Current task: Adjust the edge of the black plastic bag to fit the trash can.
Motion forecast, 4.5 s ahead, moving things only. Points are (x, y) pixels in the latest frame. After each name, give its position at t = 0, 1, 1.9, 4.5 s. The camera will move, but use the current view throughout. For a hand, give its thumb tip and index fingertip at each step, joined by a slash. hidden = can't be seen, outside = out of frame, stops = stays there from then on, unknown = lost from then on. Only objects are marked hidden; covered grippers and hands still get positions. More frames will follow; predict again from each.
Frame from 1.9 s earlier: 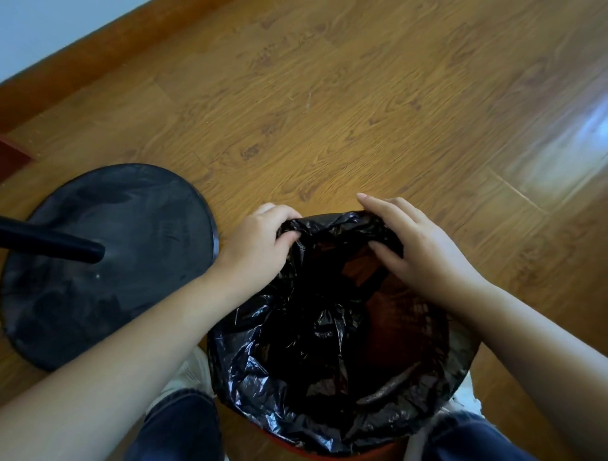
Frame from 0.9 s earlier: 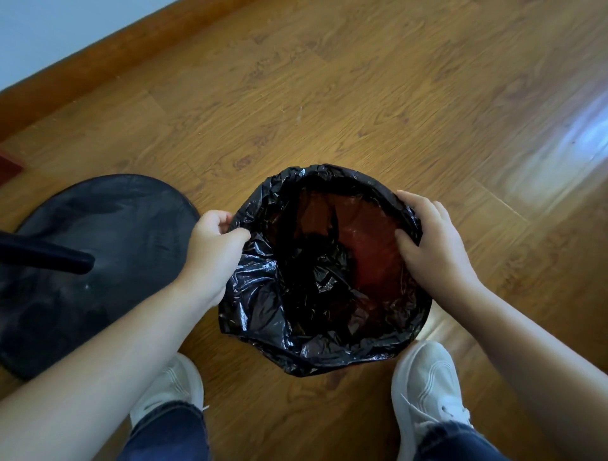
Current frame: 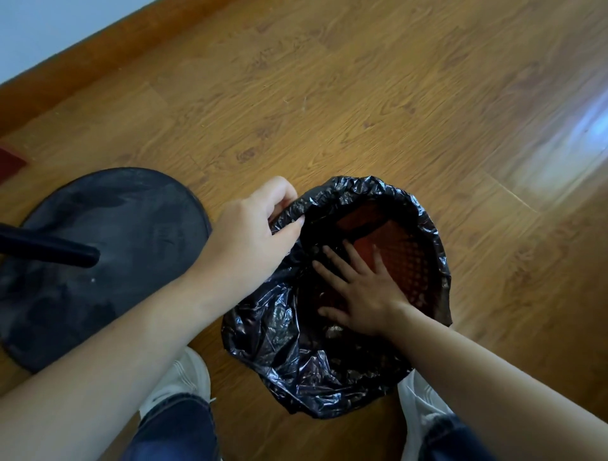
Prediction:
black plastic bag: (334, 293) (352, 289) (372, 266) (343, 298)
red plastic trash can: (344, 290) (359, 287) (372, 267) (347, 296)
left hand: (300, 216)/(294, 217) (291, 219)/(281, 224) (273, 236)/(265, 236) (285, 218)/(302, 196)
right hand: (318, 305)/(314, 255) (299, 307)/(307, 269) (279, 287)/(284, 258) (304, 296)/(303, 263)

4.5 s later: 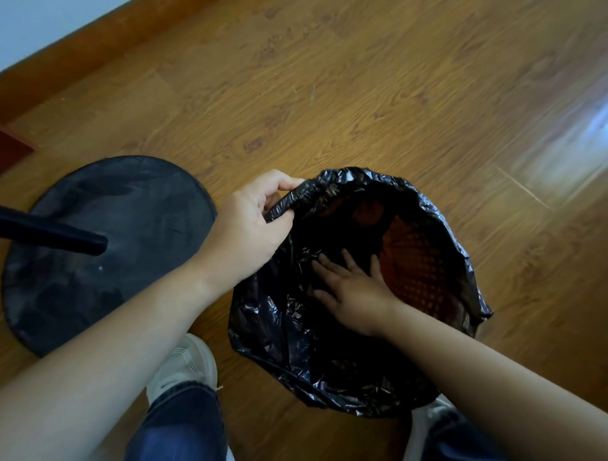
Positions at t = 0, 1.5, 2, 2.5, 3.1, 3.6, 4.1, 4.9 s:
black plastic bag: (353, 290) (364, 213) (364, 201) (349, 185) (339, 177) (339, 172) (337, 169) (332, 170)
red plastic trash can: (361, 288) (364, 213) (364, 202) (351, 186) (342, 179) (342, 177) (341, 173) (335, 174)
left hand: (298, 208)/(317, 186) (324, 253)/(312, 231) (323, 278)/(324, 271) (289, 257)/(290, 248) (325, 253)/(330, 243) (295, 247)/(300, 246) (335, 253)/(341, 243) (283, 248)/(309, 247)
right hand: (312, 288)/(311, 255) (334, 301)/(338, 276) (352, 277)/(370, 276) (372, 243)/(381, 244) (354, 244)/(358, 239) (362, 239)/(369, 234) (349, 236)/(357, 236) (363, 236)/(366, 235)

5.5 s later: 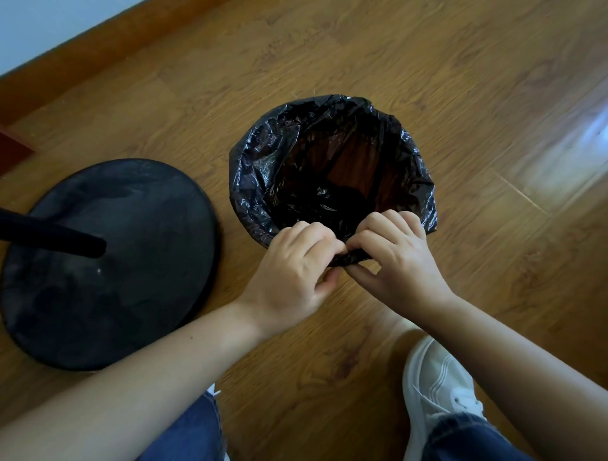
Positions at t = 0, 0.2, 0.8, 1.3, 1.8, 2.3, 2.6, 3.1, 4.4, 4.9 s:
left hand: (334, 265)/(339, 251) (327, 271)/(332, 260) (284, 256)/(302, 250) (330, 264)/(335, 254) (311, 257)/(319, 255) (320, 268)/(317, 244) (351, 259)/(341, 250) (332, 262)/(329, 257) (333, 263)/(331, 249) (317, 260)/(326, 250)
right hand: (348, 250)/(352, 247) (343, 257)/(352, 254) (368, 242)/(373, 244) (347, 244)/(354, 247) (361, 249)/(358, 245) (369, 242)/(367, 236) (364, 247)/(359, 239) (346, 259)/(350, 245) (346, 262)/(354, 239) (363, 241)/(366, 235)

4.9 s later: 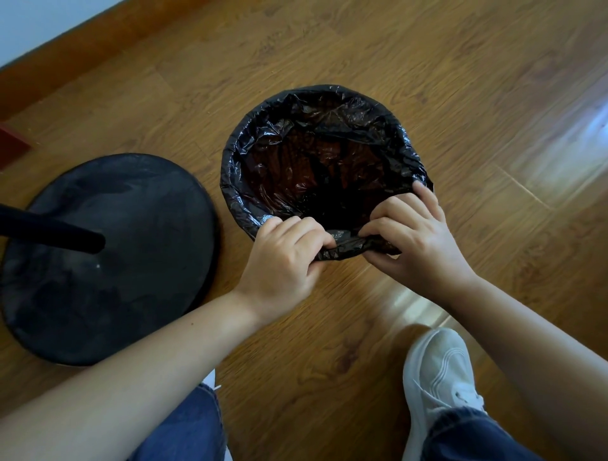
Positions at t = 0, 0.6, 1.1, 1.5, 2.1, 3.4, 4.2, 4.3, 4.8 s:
left hand: (317, 255)/(326, 245) (347, 254)/(339, 239) (335, 261)/(335, 246) (320, 252)/(326, 247) (341, 256)/(337, 242) (296, 248)/(317, 239) (339, 258)/(323, 231) (348, 261)/(333, 238) (289, 251)/(311, 247)
right hand: (363, 235)/(366, 229) (352, 238)/(358, 232) (354, 247)/(360, 231) (363, 241)/(363, 237) (352, 238)/(358, 234) (375, 229)/(377, 219) (352, 241)/(353, 232) (347, 244)/(348, 235) (349, 246)/(353, 234)

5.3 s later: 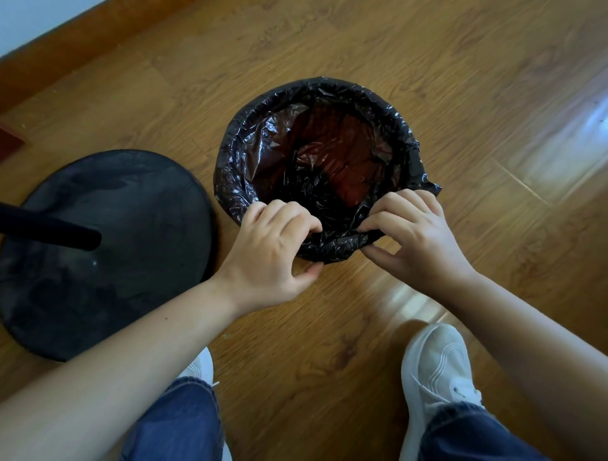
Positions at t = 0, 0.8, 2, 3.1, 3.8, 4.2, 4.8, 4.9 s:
black plastic bag: (320, 168) (319, 167) (319, 159) (319, 156) (321, 157) (323, 158) (331, 159) (336, 156)
red plastic trash can: (320, 169) (320, 169) (320, 162) (321, 159) (322, 159) (325, 161) (333, 162) (337, 160)
left hand: (321, 259)/(314, 232) (282, 245)/(303, 240) (328, 244)/(326, 231) (338, 241)/(329, 229) (303, 238)/(316, 235) (338, 246)/(330, 233) (304, 239)/(322, 233) (305, 236)/(325, 230)
right hand: (363, 231)/(364, 226) (349, 251)/(356, 235) (348, 242)/(356, 223) (344, 234)/(358, 213) (370, 223)/(369, 218) (353, 228)/(357, 226) (367, 229)/(367, 225) (370, 222)/(372, 223)

